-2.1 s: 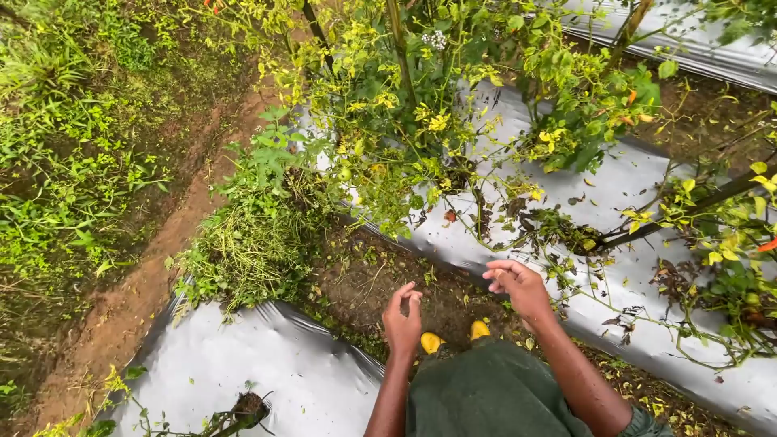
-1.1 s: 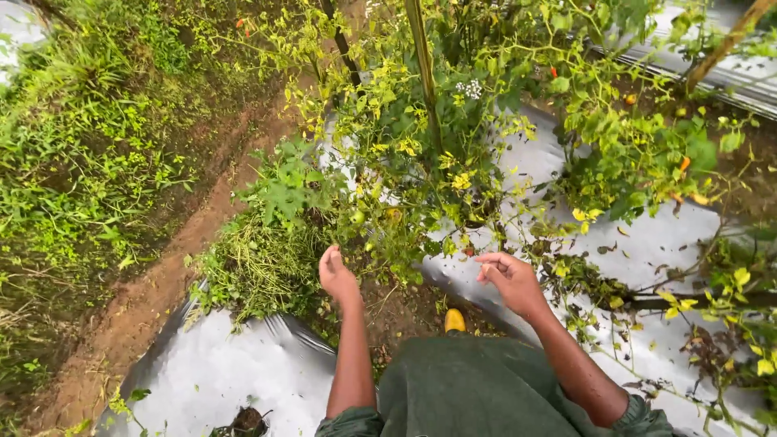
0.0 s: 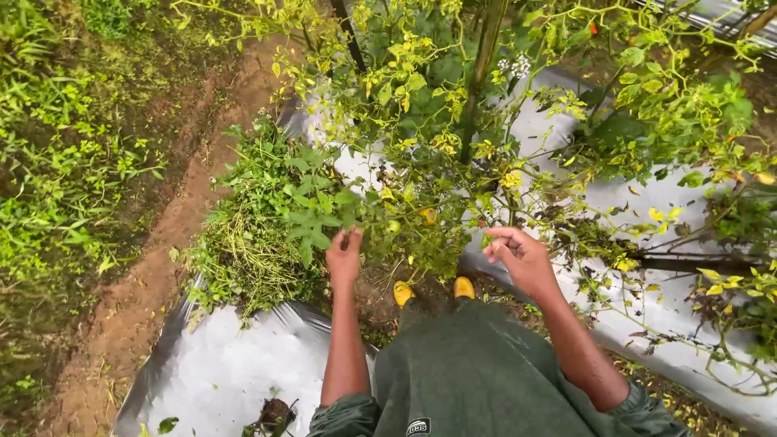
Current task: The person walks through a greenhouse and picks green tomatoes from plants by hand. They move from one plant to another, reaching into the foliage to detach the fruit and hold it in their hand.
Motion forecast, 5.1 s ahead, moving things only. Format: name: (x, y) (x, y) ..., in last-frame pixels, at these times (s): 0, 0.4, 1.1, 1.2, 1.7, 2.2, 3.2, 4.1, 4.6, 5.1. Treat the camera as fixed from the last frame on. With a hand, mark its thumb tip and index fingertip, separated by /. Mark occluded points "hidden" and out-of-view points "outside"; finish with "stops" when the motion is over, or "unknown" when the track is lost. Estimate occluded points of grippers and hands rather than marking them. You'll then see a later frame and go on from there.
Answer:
left hand: (357, 231)/(352, 231) (370, 226)/(372, 214) (392, 217)/(395, 212) (388, 225)/(390, 220) (387, 223)/(386, 219) (397, 231)/(392, 225) (404, 227)/(395, 216) (396, 228)/(382, 220) (400, 241)/(386, 232) (399, 252)/(395, 250)
right hand: (497, 247)/(489, 231) (435, 267)/(423, 253) (448, 222)/(447, 215) (446, 220)/(446, 209) (436, 210)/(438, 208) (454, 216)/(449, 218) (457, 234)/(452, 238) (453, 247)/(446, 241) (457, 256)/(452, 253) (461, 265)/(455, 262)

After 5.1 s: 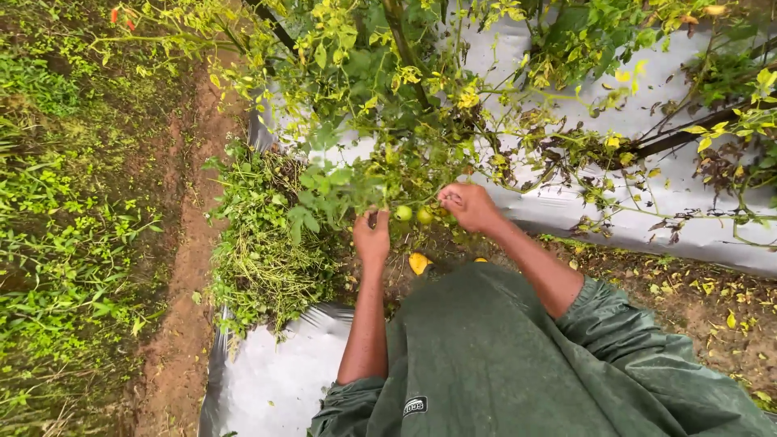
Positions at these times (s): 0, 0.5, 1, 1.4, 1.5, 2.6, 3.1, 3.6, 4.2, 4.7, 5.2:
green tomato: (424, 215) (424, 215) (444, 211) (446, 217) (447, 218) (461, 221) (452, 219) (447, 214) (451, 212) (439, 221) (452, 218)
yellow-green tomato: (449, 206) (449, 206) (449, 206) (445, 199) (446, 200) hidden hidden hidden hidden (500, 174) hidden
left hand: (384, 213)/(381, 213) (419, 251)/(393, 245) (458, 230)/(440, 214) (462, 226)/(447, 214) (461, 228)/(447, 215) (481, 236)/(466, 215) (472, 226)/(463, 217) (464, 216)/(463, 214) (468, 212)/(465, 212) (459, 220)/(439, 200) (476, 229)/(459, 214)
right hand: (446, 205)/(440, 204) (453, 200)/(445, 199) (465, 206)/(458, 204) (466, 201)/(458, 199) (464, 204)/(458, 201) (478, 207)/(472, 207) (470, 213)/(466, 212) (474, 207)/(474, 207) (484, 197)/(482, 205) (520, 180)/(519, 176) (605, 246)/(604, 250)

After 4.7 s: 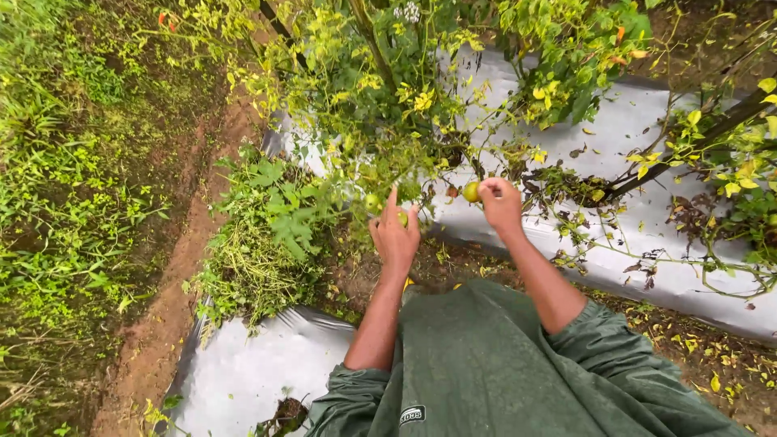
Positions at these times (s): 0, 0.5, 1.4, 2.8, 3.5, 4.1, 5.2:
green tomato: (402, 218) (411, 215) (435, 227) (414, 217) (406, 202) (363, 223) hidden
left hand: (411, 210)/(395, 190) (423, 219)/(410, 203) (425, 214)/(437, 233) (415, 229)/(407, 206) (411, 223)/(396, 196) (353, 227)/(369, 223) (319, 254)/(322, 258)
right hand: (479, 190)/(478, 186) (565, 271)/(566, 277) (434, 237)/(431, 214) (420, 227)/(416, 199) (413, 214)/(408, 178) (425, 208)/(437, 161) (439, 213)/(432, 191)

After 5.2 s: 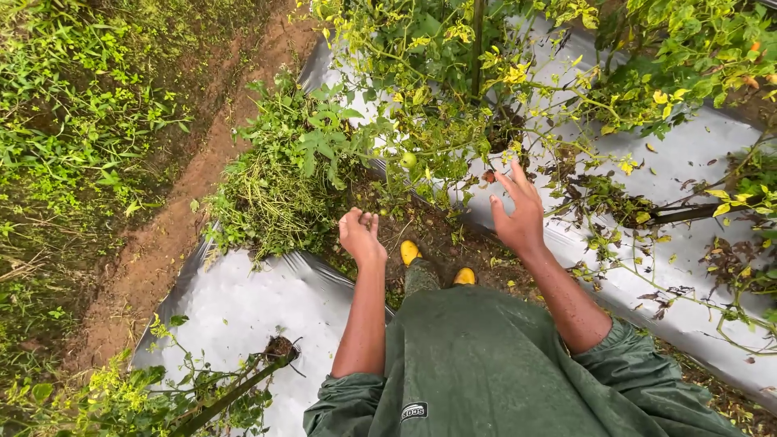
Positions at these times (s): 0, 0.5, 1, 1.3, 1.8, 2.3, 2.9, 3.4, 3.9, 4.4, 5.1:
left hand: (356, 209)/(358, 214) (352, 199)/(359, 194) (300, 164)/(296, 158) (289, 125)/(293, 122) (377, 84)/(375, 69) (435, 72)/(430, 50) (439, 66)/(437, 62) (514, 76)/(520, 79) (559, 92)/(555, 87) (560, 66)/(575, 70) (698, 97)/(698, 89)
right hand: (496, 198)/(496, 173) (492, 192)/(487, 173) (467, 147)/(457, 136) (457, 132)/(452, 117) (477, 143)/(467, 146) (500, 164)/(491, 168) (546, 169)/(538, 173) (543, 167)/(539, 170) (577, 199)/(571, 202) (592, 211)/(587, 208) (690, 180)/(691, 173)

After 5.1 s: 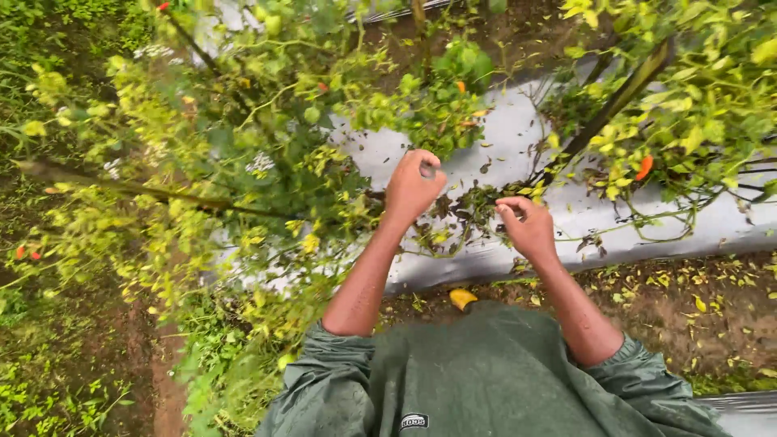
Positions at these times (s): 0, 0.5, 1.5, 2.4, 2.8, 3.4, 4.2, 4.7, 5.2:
small pale orange chili pepper: (480, 113) (480, 113) hidden hidden hidden (448, 191) (448, 188) (445, 182) (450, 189)
left hand: (441, 177)/(437, 170) (447, 130)/(438, 131) (435, 154)/(433, 155) (430, 176)/(430, 177) (430, 173)/(433, 175) (426, 173)/(434, 178) (424, 176)/(431, 174) (428, 176)/(429, 177) (438, 183)/(438, 182)
right hand: (499, 209)/(496, 202) (537, 202)/(531, 195) (496, 182)/(488, 166) (449, 186)/(452, 180) (448, 185)/(450, 178) (450, 182)/(453, 184) (450, 181)/(452, 183) (457, 176)/(457, 180) (456, 183)/(459, 187)

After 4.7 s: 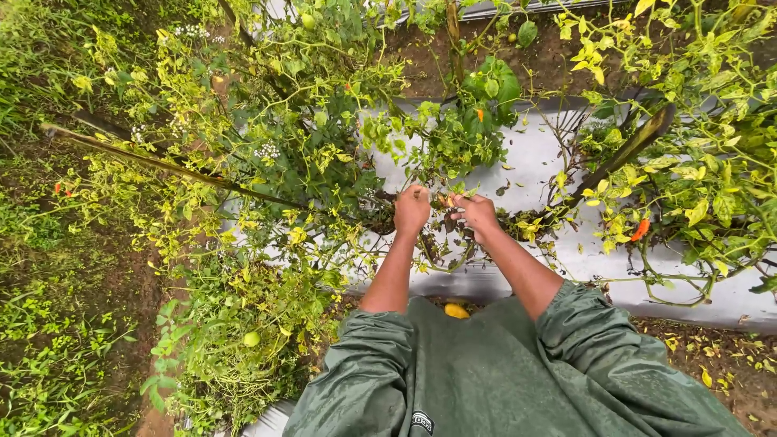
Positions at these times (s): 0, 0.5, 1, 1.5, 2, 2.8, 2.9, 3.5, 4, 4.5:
small pale orange chili pepper: (443, 200) (447, 208) (449, 206) (450, 200) (452, 200) (460, 201) (458, 203) hidden hidden hidden
right hand: (456, 196)/(457, 200) (454, 204)/(458, 208) (456, 204)/(458, 208) (456, 196)/(457, 197) (455, 195)/(451, 193) (461, 195)/(454, 196) (457, 196)/(452, 197) (453, 206)/(451, 203) (442, 216)/(445, 214) (438, 201)/(437, 198)

